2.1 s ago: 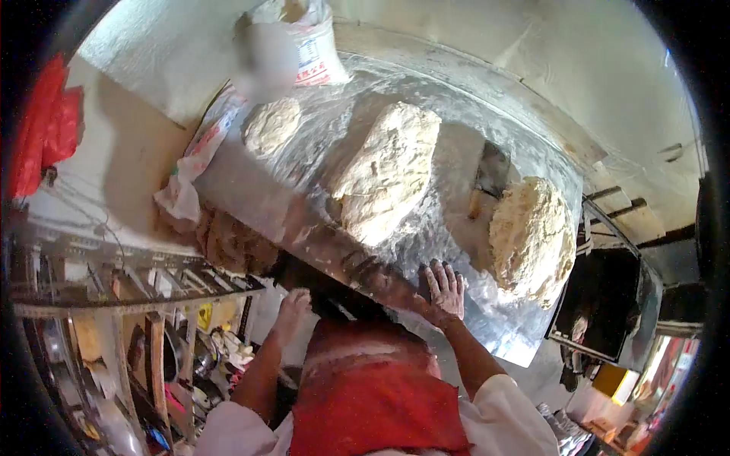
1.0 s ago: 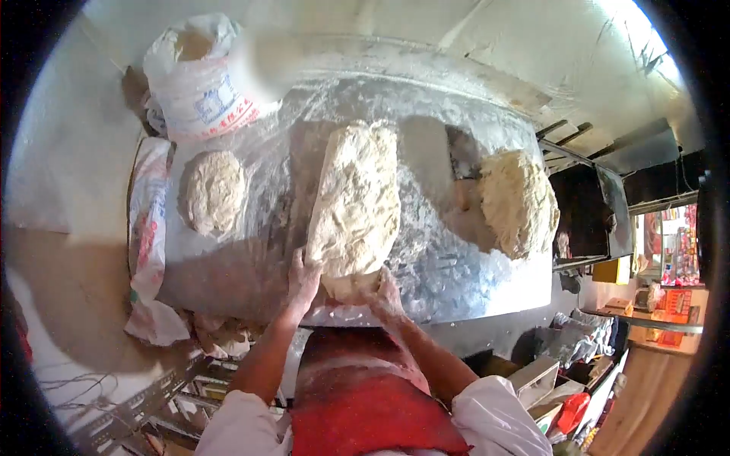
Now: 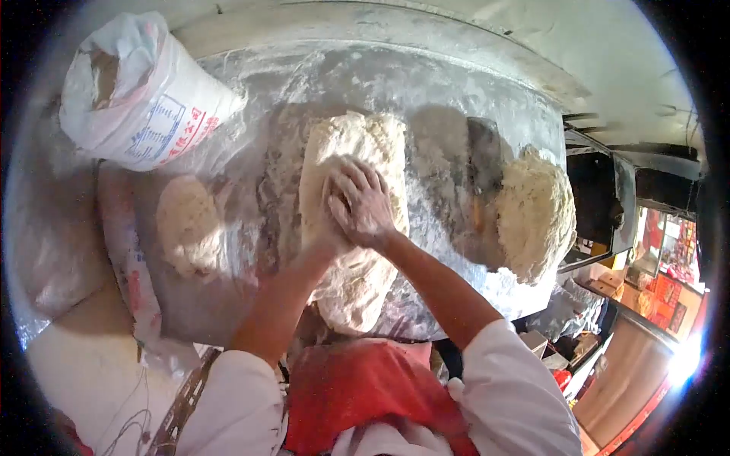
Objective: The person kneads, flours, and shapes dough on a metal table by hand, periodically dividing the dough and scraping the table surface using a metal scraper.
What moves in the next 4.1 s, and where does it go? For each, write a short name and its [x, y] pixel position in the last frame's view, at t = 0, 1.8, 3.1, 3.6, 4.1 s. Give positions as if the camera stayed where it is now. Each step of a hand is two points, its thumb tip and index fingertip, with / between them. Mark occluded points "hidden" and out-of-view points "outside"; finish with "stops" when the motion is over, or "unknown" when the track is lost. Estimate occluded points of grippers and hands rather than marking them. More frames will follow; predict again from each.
large oblong dough slab: [355, 219] [350, 219] [353, 202] [350, 206] [352, 222]
left hand: [340, 209]/[333, 191] [355, 229]/[348, 208] [366, 258]/[365, 243] [369, 290]/[357, 270] [346, 302]/[348, 288]
right hand: [333, 203]/[334, 167] [341, 224]/[338, 209] [361, 249]/[364, 235] [352, 286]/[351, 268] [363, 305]/[365, 284]

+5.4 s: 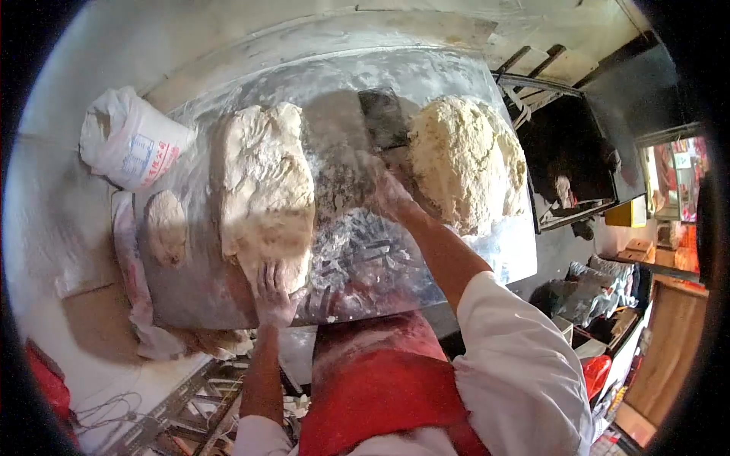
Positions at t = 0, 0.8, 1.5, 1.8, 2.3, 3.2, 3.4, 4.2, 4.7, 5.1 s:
metal scraper with wooden handle: [383, 128] [470, 203] [491, 189] [483, 155] [418, 155] [393, 244] [344, 210] [500, 210] [461, 180] [481, 247]
cut chunk of dough: hidden hidden [450, 150] [444, 155] [374, 200] [371, 211] [277, 222] [266, 212] stops
cut chunk of dough: hidden hidden hidden hidden hidden hidden hidden [480, 196] [446, 233] [435, 229]
left hand: [302, 292]/[277, 262] [370, 129]/[373, 127] [484, 138]/[478, 114] [468, 132]/[464, 110] [352, 235]/[342, 210] [363, 237]/[371, 194] [265, 207]/[262, 177] [479, 219]/[462, 187] [433, 257]/[427, 230] [426, 240]/[422, 226]
right hand: [365, 190]/[365, 166] [464, 288]/[472, 258] [460, 237]/[474, 232] [462, 182]/[468, 183] [428, 211]/[435, 195] [388, 265]/[388, 267] [358, 254]/[355, 249] [514, 247]/[522, 243] [479, 217]/[483, 214] [496, 277]/[501, 273]

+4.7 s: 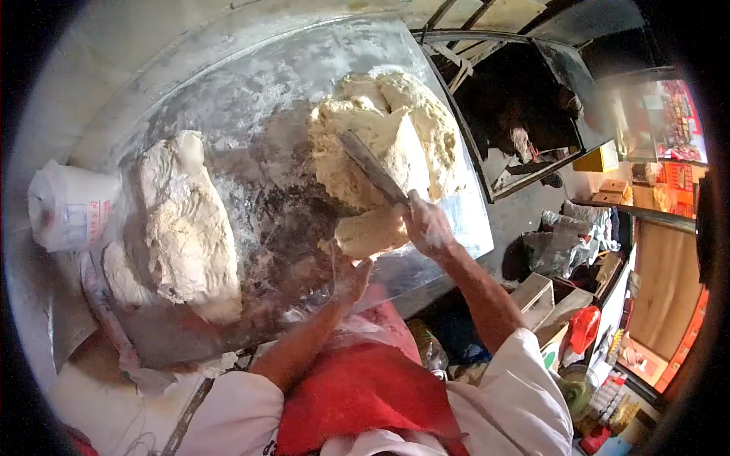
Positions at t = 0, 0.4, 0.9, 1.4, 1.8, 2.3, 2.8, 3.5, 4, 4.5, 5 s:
metal scraper with wooden handle: [375, 171] [416, 239] [339, 275] [389, 296] [414, 274] [400, 297] [418, 281] [335, 291] [281, 333] [350, 293] [391, 287]
cut chunk of dough: [371, 233] [349, 237] [126, 239] [181, 238] [178, 240] [186, 245] [185, 250] [188, 294] [177, 272] [169, 283] [172, 280]
left hand: [367, 255]/[350, 232] [349, 244]/[342, 230] [100, 250]/[91, 220] [177, 203]/[171, 176] [176, 234]/[176, 217] [178, 240]/[167, 219] [189, 242]/[174, 217] [304, 245]/[310, 225] [171, 240]/[156, 221] [189, 261]/[163, 232] [191, 259]/[164, 231]
right hand: [404, 210]/[409, 205] [439, 269]/[446, 262] [368, 304]/[373, 292] [374, 309]/[375, 300] [387, 277]/[389, 274] [383, 318]/[389, 315] [412, 306]/[411, 306] [323, 301]/[321, 287] [291, 332]/[293, 324] [342, 307]/[344, 305] [382, 302]/[381, 302]

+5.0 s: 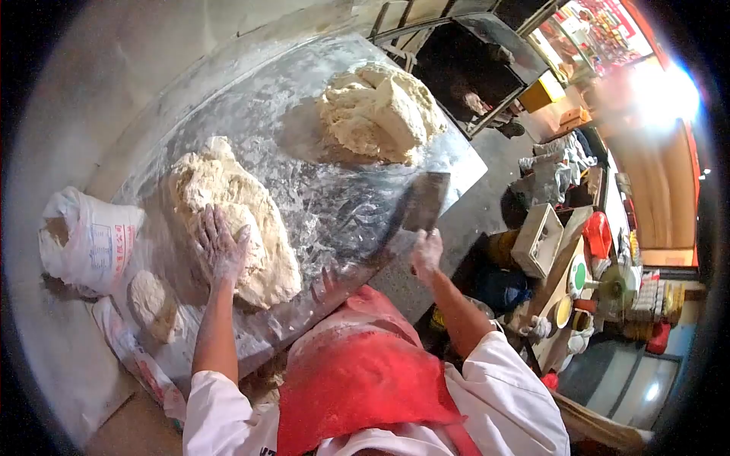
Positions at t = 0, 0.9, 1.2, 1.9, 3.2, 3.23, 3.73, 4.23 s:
metal scraper with wooden handle: [425, 205] [360, 244] [313, 282] [374, 238] [403, 187] stops
cut chunk of dough: [234, 236] [245, 237] [243, 241] [247, 243] hidden hidden hidden hidden
left hand: [244, 230]/[215, 205] [242, 232]/[219, 207] [236, 228]/[215, 205] [239, 230]/[218, 206] [244, 267]/[213, 261] [246, 269]/[215, 261] [199, 193]/[183, 171] [214, 180]/[203, 168]
right hand: [422, 228]/[421, 231] [372, 278]/[376, 277] [334, 313]/[335, 307] [381, 272]/[380, 273] [235, 248]/[244, 214] [235, 248]/[243, 213] [159, 186]/[165, 160] [178, 186]/[176, 169]

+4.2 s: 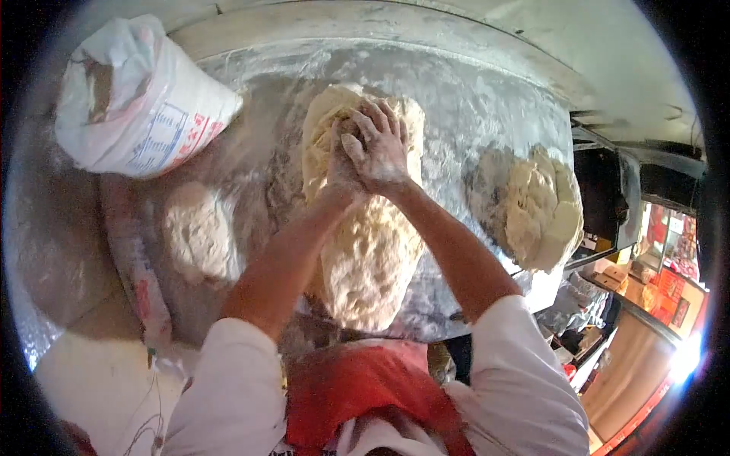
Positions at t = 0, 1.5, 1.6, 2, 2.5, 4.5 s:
large oblong dough slab: [363, 207] [362, 224] [361, 222] [362, 207] [360, 206] [359, 186]
left hand: [387, 170]/[376, 136] [368, 271]/[360, 246] [353, 236]/[344, 208] [343, 188]/[336, 166] [435, 204]/[437, 186] [327, 126]/[329, 95]
right hand: [347, 151]/[354, 120] [343, 284]/[330, 258] [320, 242]/[307, 215] [302, 196]/[299, 172] [416, 206]/[418, 179] [304, 125]/[300, 97]

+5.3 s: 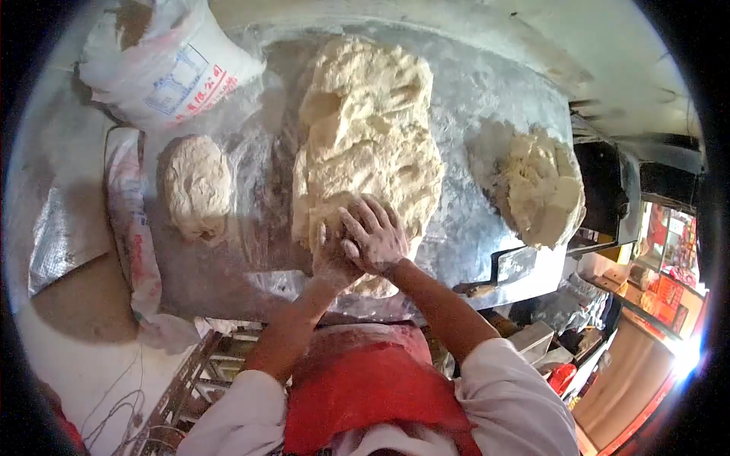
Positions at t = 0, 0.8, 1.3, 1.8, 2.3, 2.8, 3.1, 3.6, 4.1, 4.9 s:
left hand: [365, 239]/[355, 203] [354, 214]/[359, 166] [344, 159]/[342, 109] [127, 47]/[134, 28] [152, 35]/[154, 24] [132, 54]/[132, 45] [106, 56]/[106, 49] [338, 60]/[351, 56] [361, 84]/[361, 73] [396, 184]/[395, 148]
right hand: [344, 233]/[342, 199] [376, 273]/[394, 240] [368, 288]/[391, 256] [380, 299]/[406, 272] [385, 302]/[406, 279] [384, 303]/[396, 283] [382, 306]/[394, 283] [401, 309]/[405, 292] [404, 325]/[414, 313] [397, 165]/[411, 133]

